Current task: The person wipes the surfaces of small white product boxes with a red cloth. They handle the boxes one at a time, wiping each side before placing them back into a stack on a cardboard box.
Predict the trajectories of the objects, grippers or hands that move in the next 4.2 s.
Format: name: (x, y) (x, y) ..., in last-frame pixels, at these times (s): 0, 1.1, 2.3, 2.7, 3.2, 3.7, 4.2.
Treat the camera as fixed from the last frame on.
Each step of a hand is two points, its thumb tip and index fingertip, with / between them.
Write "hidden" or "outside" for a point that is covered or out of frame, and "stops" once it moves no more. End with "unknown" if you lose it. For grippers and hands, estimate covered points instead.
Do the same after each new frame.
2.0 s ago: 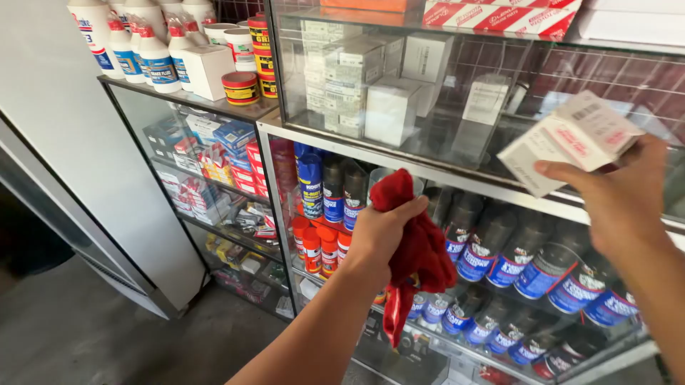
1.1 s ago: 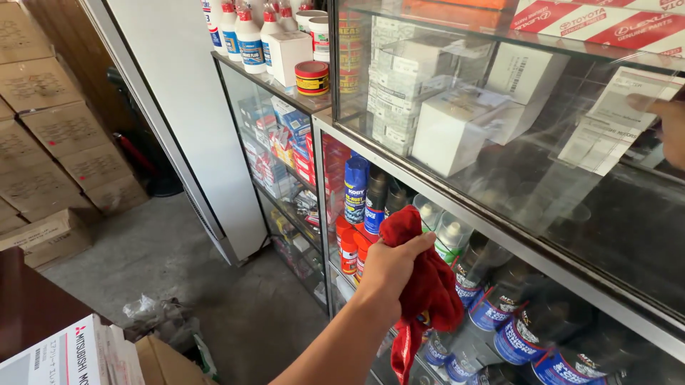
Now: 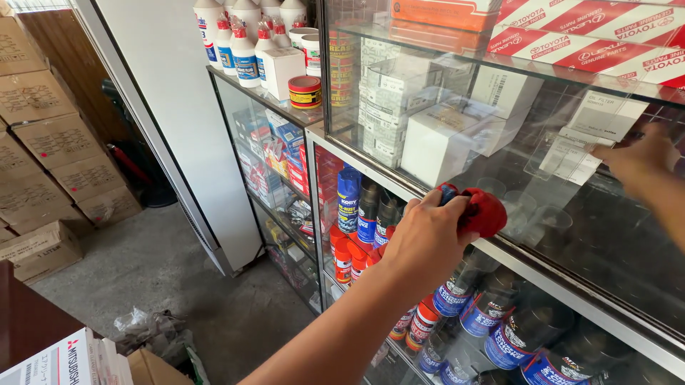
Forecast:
red cloth with yellow and blue print: (479, 214) (372, 261) outside outside outside outside outside
small white product box: (589, 137) (537, 139) hidden hidden hidden hidden hidden
left hand: (477, 238)/(468, 210) (361, 208)/(353, 225) (199, 328)/(206, 325) outside outside outside outside

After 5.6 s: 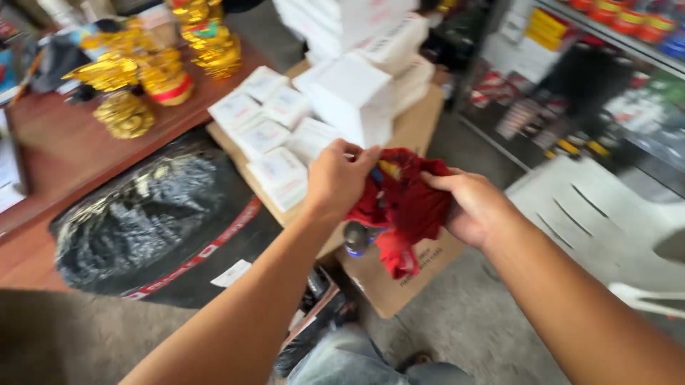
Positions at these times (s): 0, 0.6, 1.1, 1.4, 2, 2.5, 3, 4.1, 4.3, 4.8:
red cloth with yellow and blue print: (401, 203) (256, 224) (249, 184) (241, 192) (183, 212) (237, 228) (226, 224) (234, 236) (263, 192) (314, 193)
small white product box with barcode label: (279, 176) (279, 176) (279, 176) (279, 176) (259, 206) (259, 219) (254, 209) (286, 223) (305, 240) (348, 257)
left hand: (375, 149)/(357, 159) (232, 164)/(240, 159) (262, 186)/(225, 161) (250, 194)/(226, 184) (175, 191)/(173, 190) (224, 188)/(229, 193) (208, 174)/(228, 177) (246, 203)/(249, 202) (280, 202)/(266, 193) (325, 199)/(316, 188)
right hand: (427, 172)/(415, 166) (261, 166)/(250, 166) (260, 222)/(264, 166) (244, 241)/(264, 176) (241, 223)/(267, 176) (238, 249)/(250, 194) (244, 237)/(244, 174) (277, 213)/(289, 219) (309, 223)/(314, 231) (350, 229)/(333, 242)

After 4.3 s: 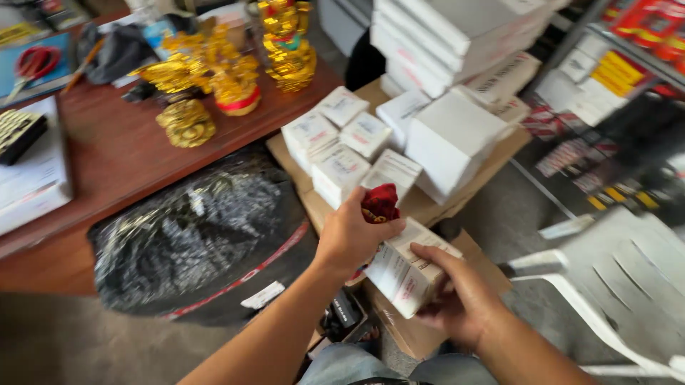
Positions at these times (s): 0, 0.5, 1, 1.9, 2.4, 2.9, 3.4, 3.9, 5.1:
red cloth with yellow and blue print: (379, 206) (444, 221) (481, 266) (492, 271) (503, 259) (483, 258) (500, 254) (479, 250) (399, 175)
small white product box with barcode label: (409, 266) (452, 293) (472, 273) (552, 266) (571, 299) (544, 303) (572, 312) (554, 285) (478, 267)
left hand: (404, 224)/(377, 206) (465, 233)/(442, 213) (493, 292)/(483, 253) (488, 222)/(500, 238) (522, 225)/(503, 223) (515, 242)/(478, 221) (554, 261)/(532, 247) (518, 222)/(494, 226) (397, 198)/(385, 157)
right hand: (423, 251)/(414, 256) (467, 266)/(433, 272) (486, 264)/(456, 262) (584, 275)/(540, 257) (556, 278)/(548, 273) (525, 288)/(519, 284) (537, 295)/(537, 280) (510, 281)/(562, 262) (450, 278)/(507, 237)

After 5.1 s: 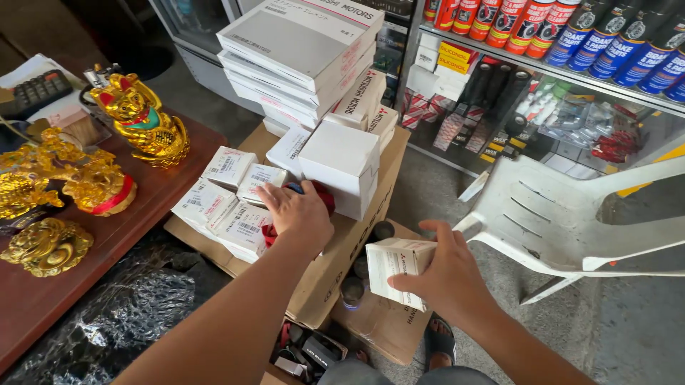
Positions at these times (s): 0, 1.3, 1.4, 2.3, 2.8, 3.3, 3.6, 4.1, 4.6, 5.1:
red cloth with yellow and blue print: (317, 201) (276, 182) (287, 182) (438, 183) (478, 180) (438, 149) (468, 192) (466, 193) (437, 187) (437, 173)
small white product box with barcode label: (401, 272) (316, 244) stops
small white oil filter box: hidden (308, 156) (324, 157) (466, 202) (471, 251) (470, 230) (495, 234) (493, 239) (481, 185) (497, 207)
left hand: (323, 223)/(297, 188) (304, 159)/(268, 132) (314, 152)/(293, 135) (455, 134)/(435, 134) (512, 175)/(490, 170) (481, 115)/(447, 115) (506, 196)/(500, 173) (501, 190)/(498, 170) (454, 115)/(456, 129) (468, 122)/(437, 128)
right hand: (393, 282)/(425, 222) (353, 183)/(341, 177) (383, 151)/(357, 159) (465, 206)/(485, 179) (468, 264)/(534, 168) (466, 269)/(527, 152) (483, 253)/(554, 149) (490, 252)/(528, 175) (537, 180)/(493, 184) (535, 171)/(476, 177)

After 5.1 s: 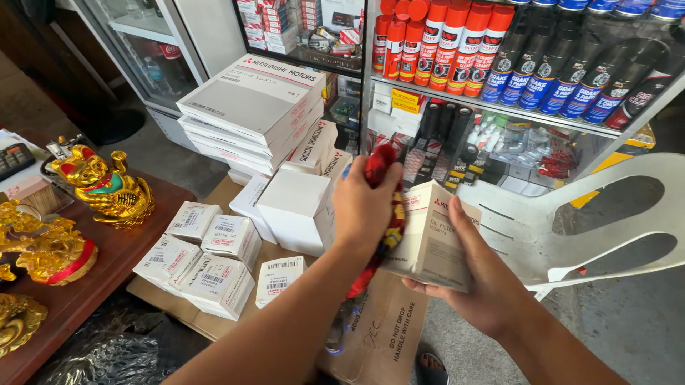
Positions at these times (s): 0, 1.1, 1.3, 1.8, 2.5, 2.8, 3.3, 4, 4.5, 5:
red cloth with yellow and blue print: (385, 209) (376, 232) (371, 224) (407, 210) (414, 215) (398, 228) (383, 255) (259, 317) (240, 341) (230, 300)
small white product box with barcode label: (279, 280) (279, 280) (279, 280) (279, 280) (279, 280) (279, 280) (279, 280) (292, 286) (269, 296) (266, 252)
small white oil filter box: (433, 235) (430, 231) (427, 229) (452, 192) (448, 200) (442, 199) (416, 187) (351, 259) (309, 275) (298, 274)
left hand: (402, 164)/(382, 170) (383, 184)/(358, 191) (371, 176)/(352, 180) (394, 178)/(378, 176) (411, 167)/(383, 166) (374, 171)/(385, 184) (374, 203)/(400, 207) (287, 312)/(286, 258) (265, 318)/(254, 276) (255, 273)/(243, 239)
right hand: (459, 201)/(418, 209) (468, 202)/(422, 209) (445, 199)/(413, 204) (476, 176)/(415, 182) (457, 188)/(413, 186) (456, 188)/(432, 182) (415, 192)/(415, 176) (346, 282)/(370, 229) (312, 304)/(323, 242) (297, 297)/(304, 243)

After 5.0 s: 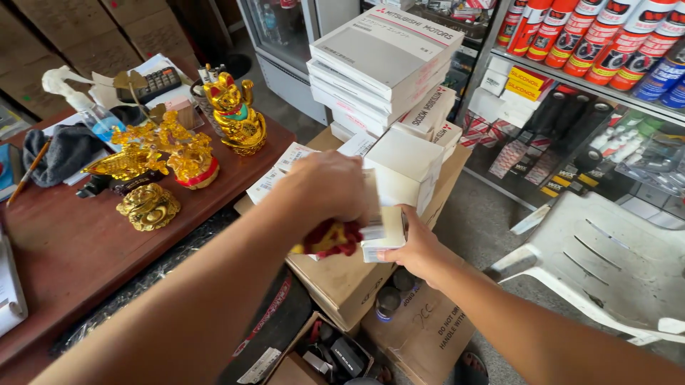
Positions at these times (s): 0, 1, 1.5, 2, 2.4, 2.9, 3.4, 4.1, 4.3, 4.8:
red cloth with yellow and blue print: (330, 237) (294, 262) (251, 244) (274, 185) (489, 151) (497, 123) (508, 173) (562, 106) (523, 100) (493, 141)
small white product box with barcode label: (313, 219) (315, 217) (295, 207) (397, 168) (512, 171) (532, 154) (583, 137) (584, 154) (575, 138) (539, 164)
left hand: (358, 219)/(349, 186) (318, 236)/(294, 223) (292, 223)/(266, 207) (346, 128)/(340, 105) (572, 68)/(523, 55) (537, 32)/(512, 61) (562, 37)/(530, 60) (618, 93)/outside (563, 38)/outside (557, 78)/(505, 63)
right hand: (379, 255)/(393, 208) (365, 244)/(379, 236) (321, 258)/(336, 241) (434, 142)/(370, 156) (536, 123)/(476, 126) (558, 119)/(516, 114) (601, 115)/(562, 108) (604, 136)/(578, 134) (594, 129)/(578, 132) (602, 141)/(543, 141)

